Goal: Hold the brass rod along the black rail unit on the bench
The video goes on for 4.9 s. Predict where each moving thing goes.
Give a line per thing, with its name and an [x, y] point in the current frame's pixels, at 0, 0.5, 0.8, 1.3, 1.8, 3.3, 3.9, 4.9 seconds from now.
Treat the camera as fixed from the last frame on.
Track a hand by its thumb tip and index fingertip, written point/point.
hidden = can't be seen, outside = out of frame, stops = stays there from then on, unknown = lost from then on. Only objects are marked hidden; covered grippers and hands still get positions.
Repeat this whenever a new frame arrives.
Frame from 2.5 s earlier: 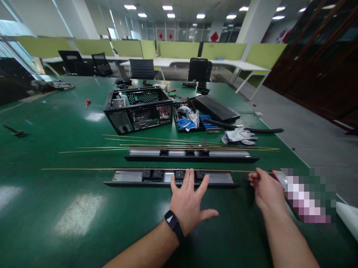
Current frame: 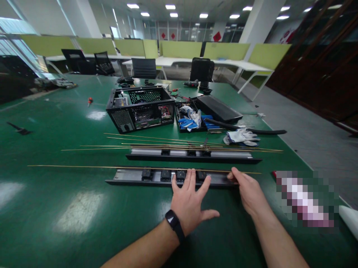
black socket module: [166, 176] [166, 176] [166, 176] [168, 176] [166, 175] [156, 174] [156, 174] [165, 174]
left hand: [221, 214]/[210, 176] [218, 212]/[210, 178] [212, 202]/[203, 183] [187, 193]/[179, 176] [181, 193]/[177, 178] [179, 194]/[179, 186] [184, 196]/[189, 177] [203, 195]/[193, 170]

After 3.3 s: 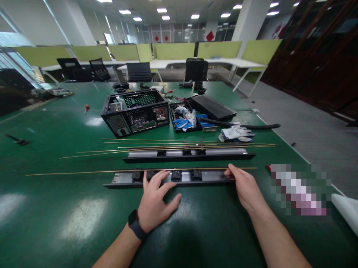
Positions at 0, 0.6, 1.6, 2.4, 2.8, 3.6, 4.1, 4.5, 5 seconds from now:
long thin brass rod: [143, 170] [144, 170] [144, 170] [143, 170] [159, 169] [143, 170] [153, 170] [165, 170] [143, 170]
black socket module: [151, 176] [152, 176] [161, 175] stops
left hand: [175, 193]/[176, 186] [181, 195]/[185, 176] [200, 193]/[189, 169] [193, 179]/[187, 168] stops
right hand: [228, 163]/[226, 172] [228, 163]/[225, 172] [228, 163]/[225, 172] [227, 164]/[225, 173] [246, 162]/[245, 169] [227, 164]/[226, 173] [240, 161]/[239, 169] [257, 163]/[257, 169] [231, 164]/[229, 172]

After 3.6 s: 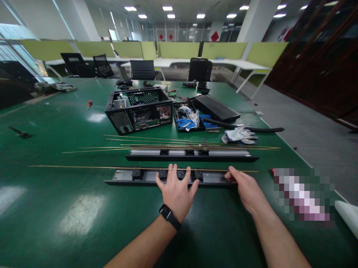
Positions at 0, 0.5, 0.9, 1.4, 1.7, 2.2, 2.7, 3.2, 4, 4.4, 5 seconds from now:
long thin brass rod: [145, 168] [155, 169] [166, 169] [145, 168] [142, 168] [161, 169] [157, 169] [140, 168] [156, 169] [167, 169] [141, 168]
right hand: [230, 166]/[228, 175] [243, 164]/[242, 172] [260, 166]/[260, 173] [235, 166]/[232, 174] [232, 165]/[228, 174] [256, 168]/[254, 172] [250, 166]/[248, 173] [230, 166]/[226, 175] [253, 165]/[252, 172] [260, 167]/[259, 172] [229, 166]/[224, 174]

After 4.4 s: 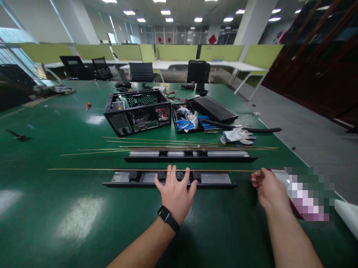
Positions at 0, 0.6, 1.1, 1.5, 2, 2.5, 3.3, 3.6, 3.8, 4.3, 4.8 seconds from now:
long thin brass rod: [166, 170] [139, 169] [156, 169] [161, 169] [165, 169] [165, 169] stops
black socket module: [134, 176] [134, 176] [134, 176] [134, 176] [134, 176] [134, 176] [127, 175] [137, 175] stops
right hand: [258, 167]/[257, 172] [227, 166]/[223, 174] [245, 167]/[242, 171] [249, 168]/[246, 171] [250, 168]/[249, 171] [250, 168]/[247, 171] stops

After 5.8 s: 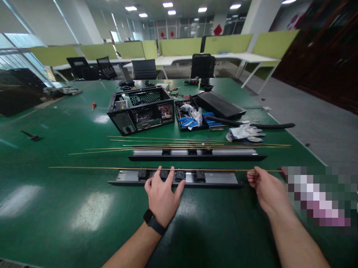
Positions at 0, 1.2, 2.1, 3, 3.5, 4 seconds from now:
long thin brass rod: [166, 169] [144, 169] [175, 168] [147, 169] [169, 168] [163, 168]
right hand: [252, 167]/[249, 172] [239, 165]/[235, 174] [271, 165]/[272, 172] [235, 166]/[232, 175] [263, 167]/[262, 171] [252, 166]/[250, 172]

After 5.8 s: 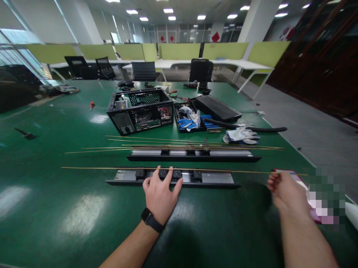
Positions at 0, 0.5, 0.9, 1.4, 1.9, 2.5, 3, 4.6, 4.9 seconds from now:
long thin brass rod: [182, 170] [155, 169] [140, 168] [134, 169] [132, 168] [150, 168] [152, 168] [163, 168] [172, 168]
right hand: [275, 171]/[275, 172] [247, 168]/[243, 171] [227, 166]/[222, 174] [230, 165]/[228, 176] [227, 166]/[225, 177] [248, 166]/[247, 171] [252, 165]/[249, 172] [267, 165]/[268, 172] [277, 170]/[278, 172]

